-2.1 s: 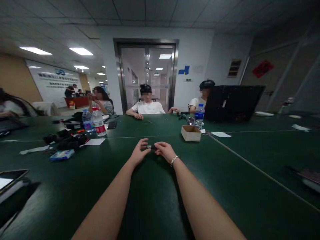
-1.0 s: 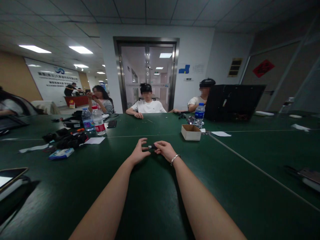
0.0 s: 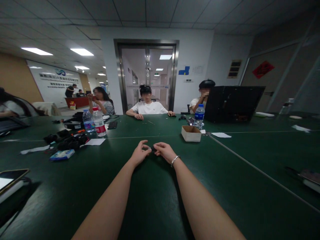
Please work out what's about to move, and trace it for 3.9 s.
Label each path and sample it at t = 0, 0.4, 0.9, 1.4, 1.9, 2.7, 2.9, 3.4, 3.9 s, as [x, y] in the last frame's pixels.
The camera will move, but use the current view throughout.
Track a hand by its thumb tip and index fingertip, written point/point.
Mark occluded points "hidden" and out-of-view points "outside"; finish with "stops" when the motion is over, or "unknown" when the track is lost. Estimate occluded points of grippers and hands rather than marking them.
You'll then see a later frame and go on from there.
left hand: [151, 148]/[148, 142] [149, 146]/[149, 144] [150, 147]/[150, 143] [151, 148]/[152, 148] [150, 146]/[150, 151] [151, 148]/[150, 142] [151, 147]/[151, 147] stops

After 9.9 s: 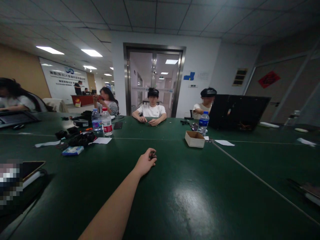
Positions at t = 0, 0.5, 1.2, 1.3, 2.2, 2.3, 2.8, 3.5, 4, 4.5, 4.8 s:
small black device with a silver tip: [152, 155] [153, 156] [157, 152] stops
left hand: [156, 159]/[157, 152] [155, 160]/[157, 153] [155, 149]/[155, 149] [154, 148]/[155, 149] [153, 148]/[153, 153] [153, 148]/[153, 152] [154, 147]/[152, 151] [155, 149]/[153, 149] [155, 148]/[153, 151] [154, 146]/[152, 154] [153, 145]/[152, 155]

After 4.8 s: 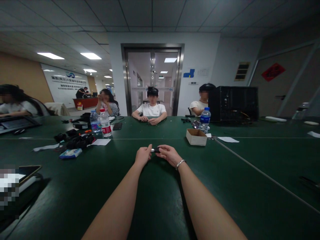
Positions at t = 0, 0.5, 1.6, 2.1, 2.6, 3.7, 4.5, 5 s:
left hand: [152, 144]/[151, 154] [149, 146]/[151, 154] [153, 147]/[152, 149] [155, 150]/[154, 149] [154, 149]/[153, 150] [154, 148]/[154, 151] stops

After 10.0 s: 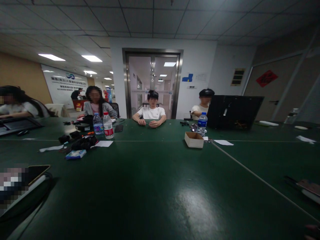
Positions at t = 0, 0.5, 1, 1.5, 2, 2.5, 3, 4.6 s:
small black device with a silver tip: hidden [192, 168] [166, 152] [162, 154] [159, 154] stops

